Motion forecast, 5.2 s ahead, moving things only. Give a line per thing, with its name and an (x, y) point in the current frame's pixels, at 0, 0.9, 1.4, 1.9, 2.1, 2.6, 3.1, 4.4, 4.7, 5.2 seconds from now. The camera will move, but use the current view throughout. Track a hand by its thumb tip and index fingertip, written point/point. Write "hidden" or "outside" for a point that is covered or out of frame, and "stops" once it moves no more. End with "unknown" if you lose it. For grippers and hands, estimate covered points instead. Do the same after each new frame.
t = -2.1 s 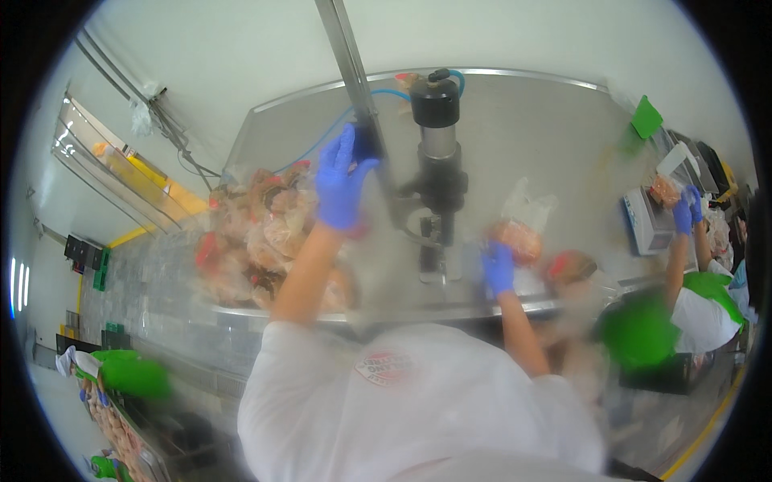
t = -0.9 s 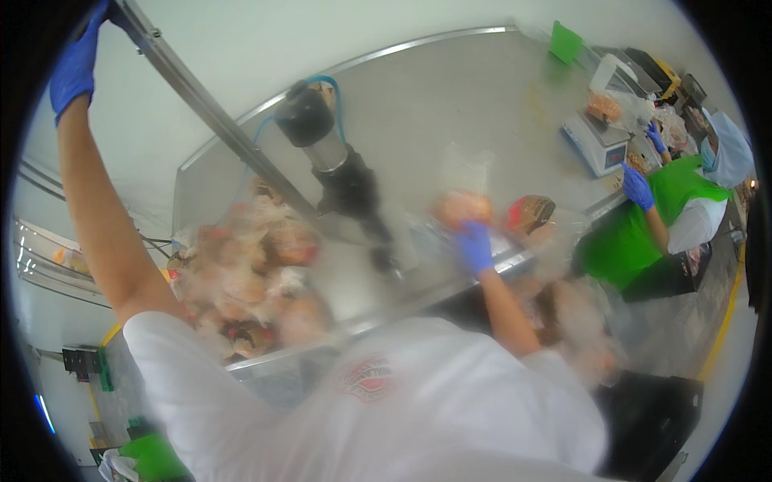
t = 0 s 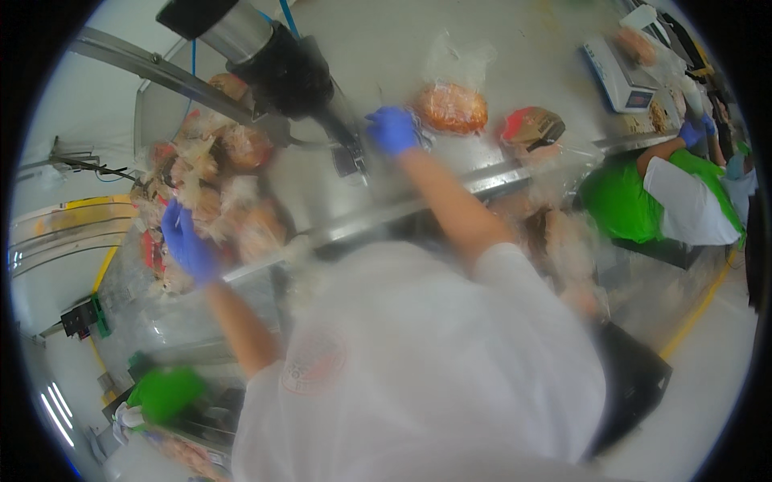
clear plastic clip bag: hidden hidden hidden (417, 143) (429, 150) (431, 174) (437, 161) (426, 137) (440, 133) (438, 136)
left hand: (183, 208)/(172, 199) (207, 285)/(197, 281) (261, 238)/(257, 226) (423, 166)/(411, 155) (428, 159)/(400, 144) (419, 173)/(411, 162) (427, 148)/(421, 138) (406, 122)/(403, 126) (428, 136)/(415, 130) (418, 129)/(429, 125)
right hand: (370, 129)/(370, 123) (396, 34)/(399, 33) (403, 114)/(409, 100) (438, 142)/(438, 139) (433, 171)/(435, 168) (438, 162)/(437, 144) (446, 158)/(449, 147) (444, 139)/(449, 132) (466, 115)/(461, 117) (468, 122)/(457, 111)

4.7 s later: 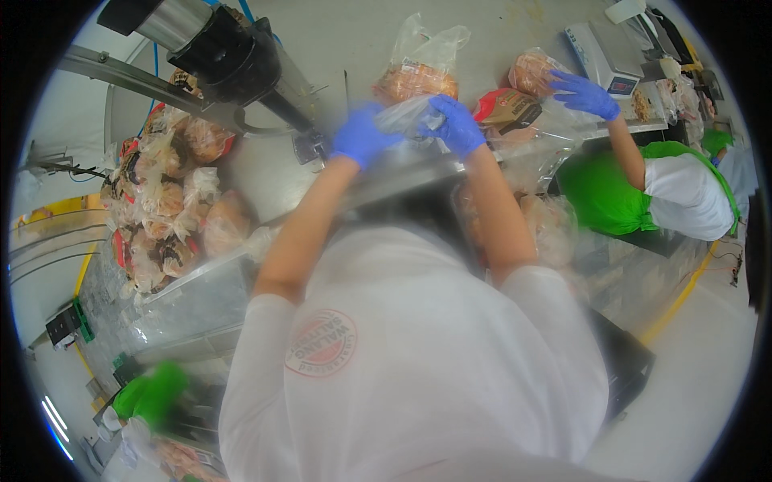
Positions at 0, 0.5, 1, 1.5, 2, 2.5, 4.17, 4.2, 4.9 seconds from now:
clear plastic clip bag: (405, 118) (403, 122) (399, 127) (394, 127) (391, 131) (378, 141) (386, 141) stops
bunch of metal clips: hidden hidden hidden hidden (418, 113) (446, 121) (408, 115) (416, 105) hidden
left hand: (392, 122)/(380, 115) (382, 114)/(395, 111) (377, 107)/(397, 109) (378, 118)/(386, 114) (366, 125)/(367, 115) (379, 142)/(382, 130) (363, 123)/(376, 123) (360, 127)/(373, 126) (378, 127)/(384, 123)
right hand: (434, 99)/(428, 101) (434, 106)/(423, 95) (419, 117)/(415, 111) (400, 135)/(400, 114) (416, 125)/(421, 109) (427, 120)/(426, 112) (406, 123)/(405, 113) (408, 118)/(408, 108) (397, 123)/(393, 115)

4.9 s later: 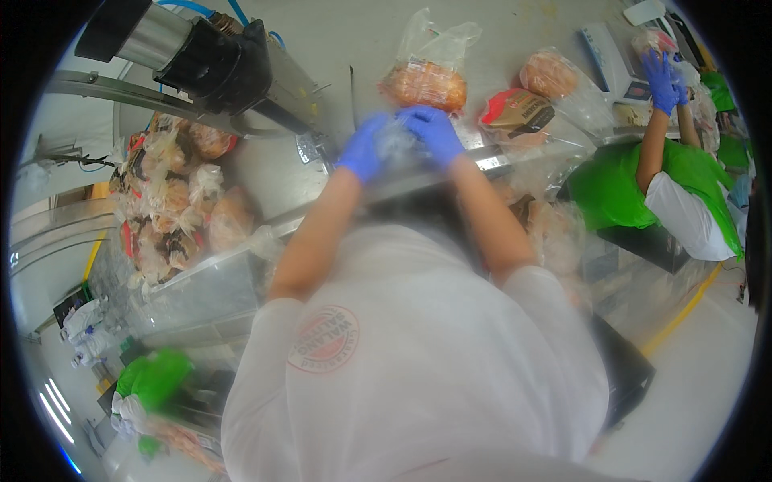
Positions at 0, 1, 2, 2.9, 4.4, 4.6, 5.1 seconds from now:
clear plastic clip bag: (396, 139) (397, 125) (385, 113) (389, 115) (366, 103) (360, 103) (275, 160)
bunch of metal clips: hidden (414, 117) (444, 105) (421, 125) (420, 103) (428, 114) (450, 109)
left hand: (386, 125)/(392, 120) (387, 112)/(393, 104) (359, 110)/(370, 98) (376, 112)/(381, 105) (368, 107)/(367, 90) (365, 107)/(361, 92) (278, 158)/(275, 152)
right hand: (405, 122)/(401, 113) (419, 105)/(402, 99) (450, 104)/(452, 96) (421, 110)/(412, 107) (401, 102)/(400, 105) (416, 93)/(420, 98) (446, 82)/(437, 82)

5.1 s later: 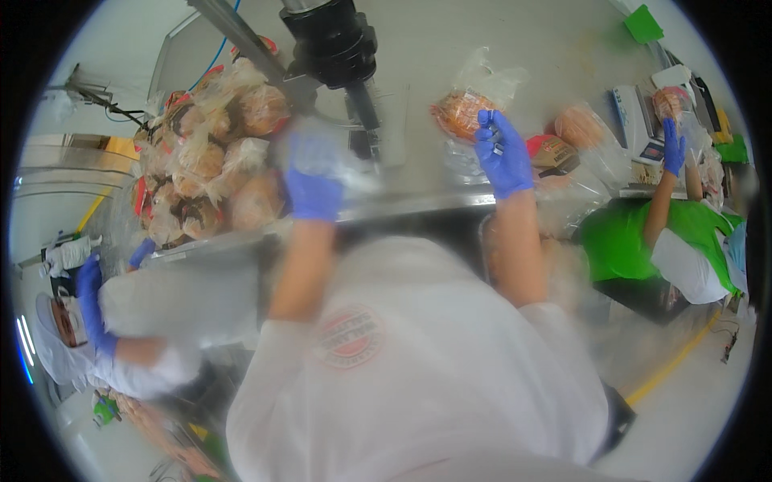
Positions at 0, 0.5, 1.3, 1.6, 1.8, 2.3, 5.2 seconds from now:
clear plastic clip bag: (328, 153) (320, 182) hidden hidden hidden hidden (317, 173)
bunch of metal clips: (496, 140) (459, 17) hidden hidden hidden hidden hidden
left hand: (332, 152)/(330, 146) (294, 157)/(287, 152) unknown
right hand: (496, 115)/(488, 114) (465, 105)/(464, 107) unknown

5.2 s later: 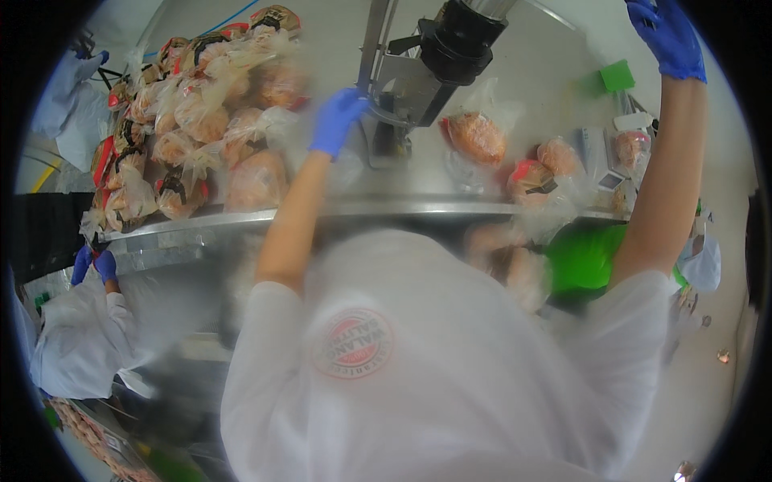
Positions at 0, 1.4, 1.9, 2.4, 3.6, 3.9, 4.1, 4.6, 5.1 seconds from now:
bunch of metal clips: (645, 14) (499, 135) (487, 173) hidden (458, 171) (450, 171) (444, 171) (428, 171) hidden
left hand: (363, 101)/(363, 94) (345, 94)/(346, 87) (372, 133)/(363, 112) (355, 121)/(348, 107) (351, 147)/(351, 140) (405, 173)/(407, 164) (412, 179)/(413, 173) (421, 169)/(423, 160) unknown

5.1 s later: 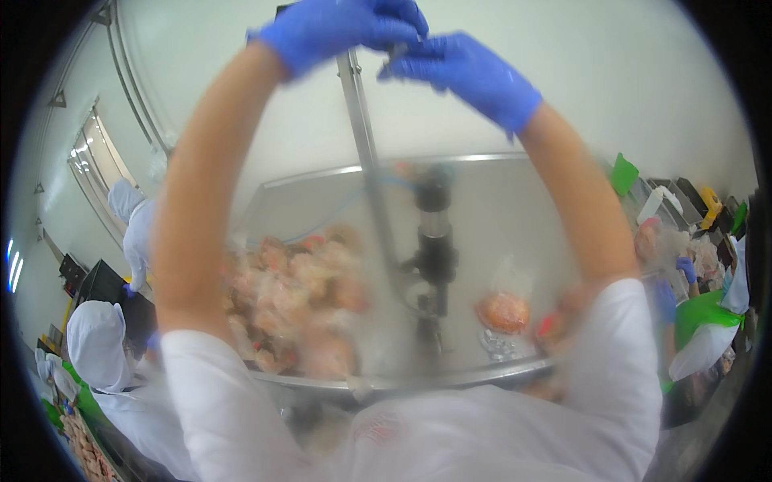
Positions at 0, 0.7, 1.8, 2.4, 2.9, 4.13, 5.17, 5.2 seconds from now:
bunch of metal clips: (399, 51) hidden hidden hidden hidden (395, 17) (311, 57) (309, 48)
left hand: (407, 38)/(411, 32) outside (342, 1)/outside (342, 13)/(345, 7) (330, 10)/(332, 5) (325, 59)/(319, 58) (308, 69)/(329, 72) (306, 71)/(329, 74)
right hand: (399, 71)/(390, 69) (330, 6)/(336, 11) (333, 10)/(339, 18) (328, 25)/(344, 32) (327, 18)/(333, 25) (381, 3)/(378, 14) (302, 48)/(316, 46) (300, 46)/(314, 44)

